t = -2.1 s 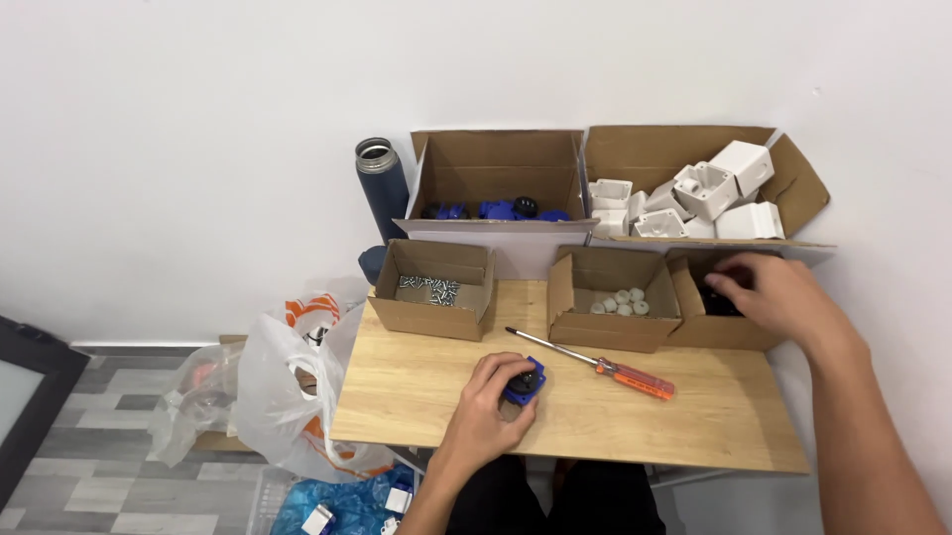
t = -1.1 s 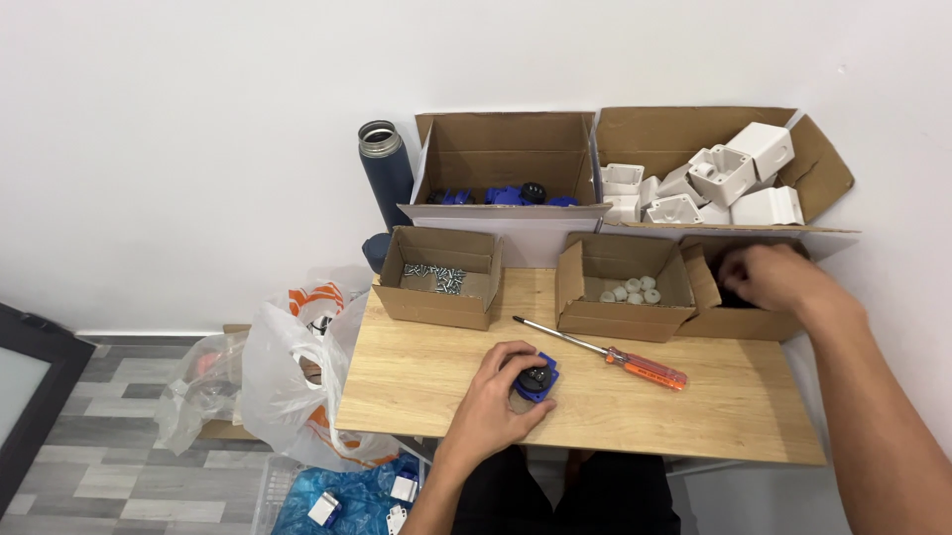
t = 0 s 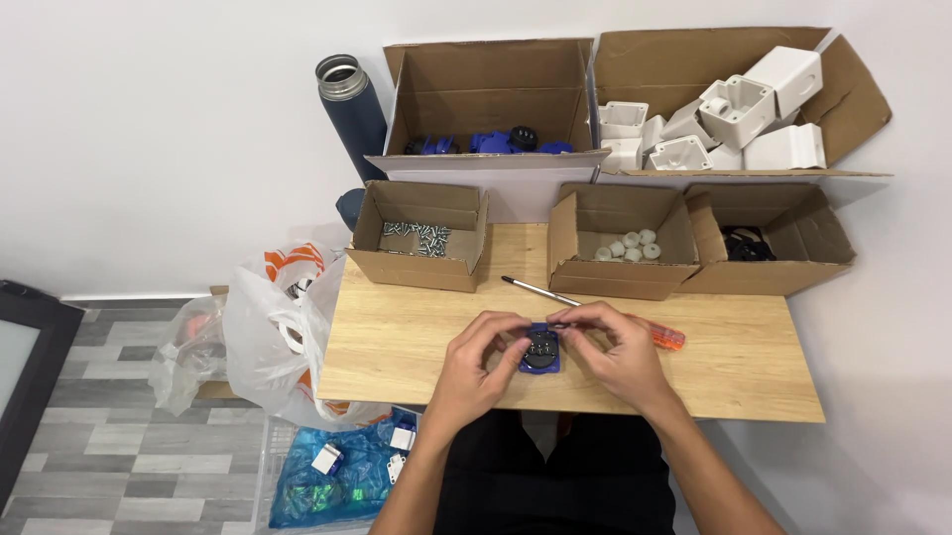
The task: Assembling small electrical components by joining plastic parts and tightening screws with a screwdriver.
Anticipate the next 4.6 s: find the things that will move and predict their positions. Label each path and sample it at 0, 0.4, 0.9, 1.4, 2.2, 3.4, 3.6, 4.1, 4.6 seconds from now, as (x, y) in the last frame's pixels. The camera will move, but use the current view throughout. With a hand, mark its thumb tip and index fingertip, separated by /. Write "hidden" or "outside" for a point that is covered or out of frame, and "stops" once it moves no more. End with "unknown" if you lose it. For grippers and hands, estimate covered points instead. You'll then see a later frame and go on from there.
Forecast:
black rubber gasket: (546, 327) (541, 334) (541, 339) (540, 339) (541, 342) (539, 345) stops
left hand: (527, 343)/(531, 322) (523, 340)/(533, 331) (525, 347)/(532, 332) (548, 374)/(532, 318) (545, 373)/(534, 321) (549, 377)/(544, 337) (545, 375)/(540, 350) (529, 370)/(533, 360) (522, 375)/(529, 376)
right hand: (559, 331)/(557, 318) (562, 336)/(550, 330) (565, 342)/(546, 335) (569, 341)/(544, 330) (566, 343)/(550, 333) (556, 362)/(555, 362) (566, 361)/(557, 362) (570, 359)/(558, 365) (575, 368)/(560, 371)

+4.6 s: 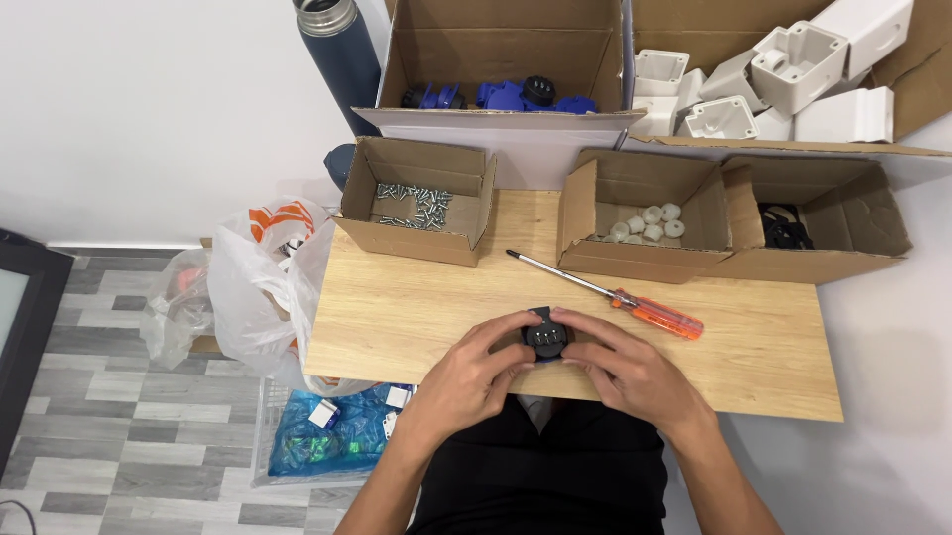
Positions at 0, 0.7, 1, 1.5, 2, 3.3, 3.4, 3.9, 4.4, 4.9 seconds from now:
blue and black socket with lid: (546, 339) (557, 340) (563, 344) (565, 347) (563, 339) (536, 327) (529, 332) (510, 351) (531, 342) (557, 341)
black rubber gasket: (546, 334) (559, 342) (564, 347) (567, 350) (564, 343) (539, 328) (533, 332) (513, 353) (538, 341) hidden
white plastic socket housing: (799, 67) (799, 67) (799, 67) (799, 67) (799, 67) (724, 218) (640, 290) (562, 342) (559, 341) (563, 350)
left hand: (523, 361)/(530, 361) (550, 370)/(552, 324) (559, 378)/(555, 326) (552, 347)/(545, 336) (573, 383)/(564, 308) (553, 361)/(520, 302) (546, 366)/(513, 304) (515, 408)/(495, 309) (554, 374)/(533, 297) (598, 364)/(550, 309)
right hand: (580, 355)/(564, 356) (583, 335)/(573, 323) (590, 341)/(586, 326) (587, 341)/(588, 332) (586, 332)/(588, 322) (724, 271)/(782, 225) (632, 332)/(684, 289) (548, 372)/(585, 330) (545, 375)/(582, 331) (551, 368)/(579, 329)

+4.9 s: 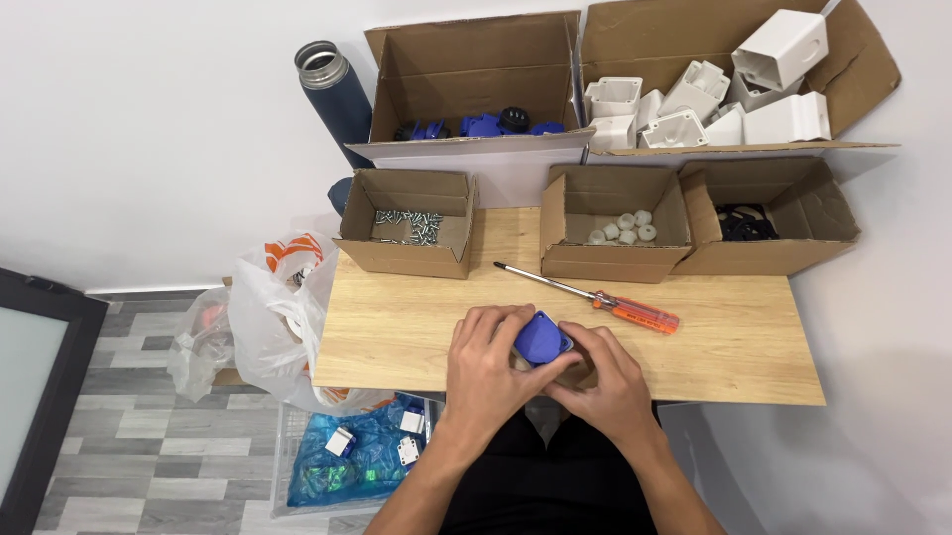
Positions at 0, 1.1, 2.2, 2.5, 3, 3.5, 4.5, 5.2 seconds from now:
blue and black socket with lid: (540, 339) (539, 337) (533, 338) (533, 331) (524, 333) (517, 338) (517, 343) (542, 384)
white plastic socket housing: (549, 349) (537, 355) (532, 353) (533, 346) (528, 348) (527, 355) (525, 359) (555, 375)
small white threaded plug: hidden hidden hidden hidden (623, 280) (569, 341) (563, 346) hidden
left hand: (579, 358)/(531, 310) (560, 357)/(543, 309) (553, 365)/(560, 335) (551, 361)/(558, 331) (542, 361)/(539, 317) (534, 367)/(527, 323) (536, 374)/(531, 333) (552, 402)/(566, 389)
right hand: (541, 368)/(562, 329) (552, 396)/(556, 315) (612, 235)/(620, 226) (631, 228)/(618, 222) (620, 296)/(626, 279) (572, 354)/(564, 330) (561, 351)/(566, 348) (573, 330)/(588, 378)

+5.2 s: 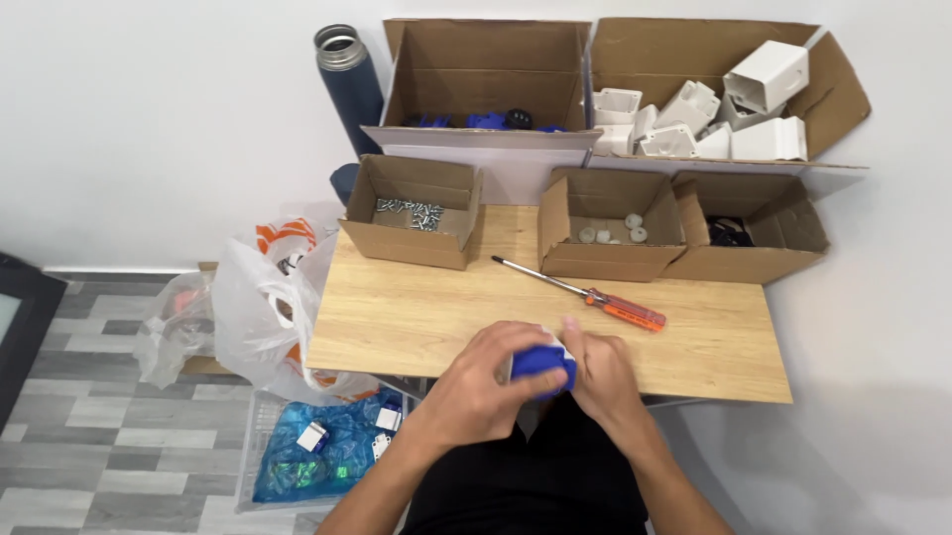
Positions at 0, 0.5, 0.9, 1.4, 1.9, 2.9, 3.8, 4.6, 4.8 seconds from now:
blue and black socket with lid: (541, 367) (530, 346) (518, 325) (510, 312) stops
white plastic socket housing: (550, 363) (533, 364) (519, 342) (508, 329) stops
orange-handled screwdriver: (591, 296) (591, 296) (591, 296) (589, 293) (586, 294) (589, 295) (621, 398) (619, 433) (625, 425)
small silver screw: hidden hidden hidden hidden hidden hidden (479, 363) (481, 385) (484, 396)
left hand: (548, 386)/(566, 371) (545, 382)/(545, 337) (529, 356)/(535, 321) (515, 299)/(514, 256) (418, 220)/(419, 206) (448, 188)/(452, 180) (475, 369)/(472, 360) (478, 388)/(482, 379) (482, 397)/(485, 394)
right hand: (567, 323)/(578, 369) (577, 331)/(570, 362) (570, 316)/(577, 346) (601, 306)/(618, 295) (599, 308)/(613, 294) (598, 311)/(599, 293) (635, 427)/(649, 401) (658, 466)/(642, 445) (664, 458)/(661, 423)

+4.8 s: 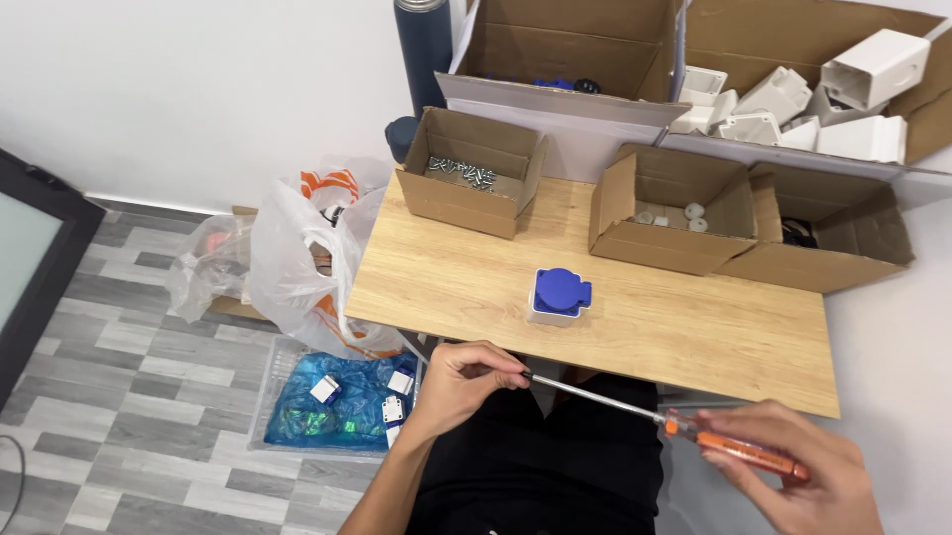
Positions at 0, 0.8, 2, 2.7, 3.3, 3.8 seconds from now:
orange-handled screwdriver: (666, 421) (733, 273) (633, 252) stops
small silver screw: (519, 373) (597, 305) (587, 300) (594, 300) stops
left hand: (516, 373)/(521, 371) (593, 332)/(584, 260) (595, 312)/(588, 264) stops
right hand: (705, 459)/(707, 423) (793, 251)/(949, 190) (621, 234)/(670, 156) (620, 229)/(677, 165) (619, 229)/(674, 158) (659, 232)/(673, 146)

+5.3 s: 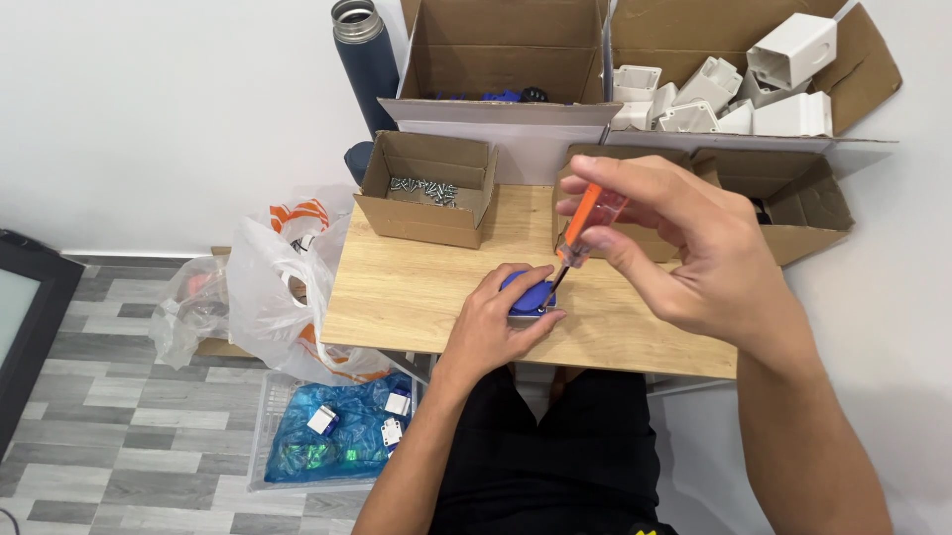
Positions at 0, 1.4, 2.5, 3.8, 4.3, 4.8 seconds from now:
right hand: (595, 230)/(578, 167) (586, 231)/(575, 152) (551, 220)/(581, 163) (553, 235)/(563, 176) (568, 241)/(558, 174) (564, 231)/(604, 159)

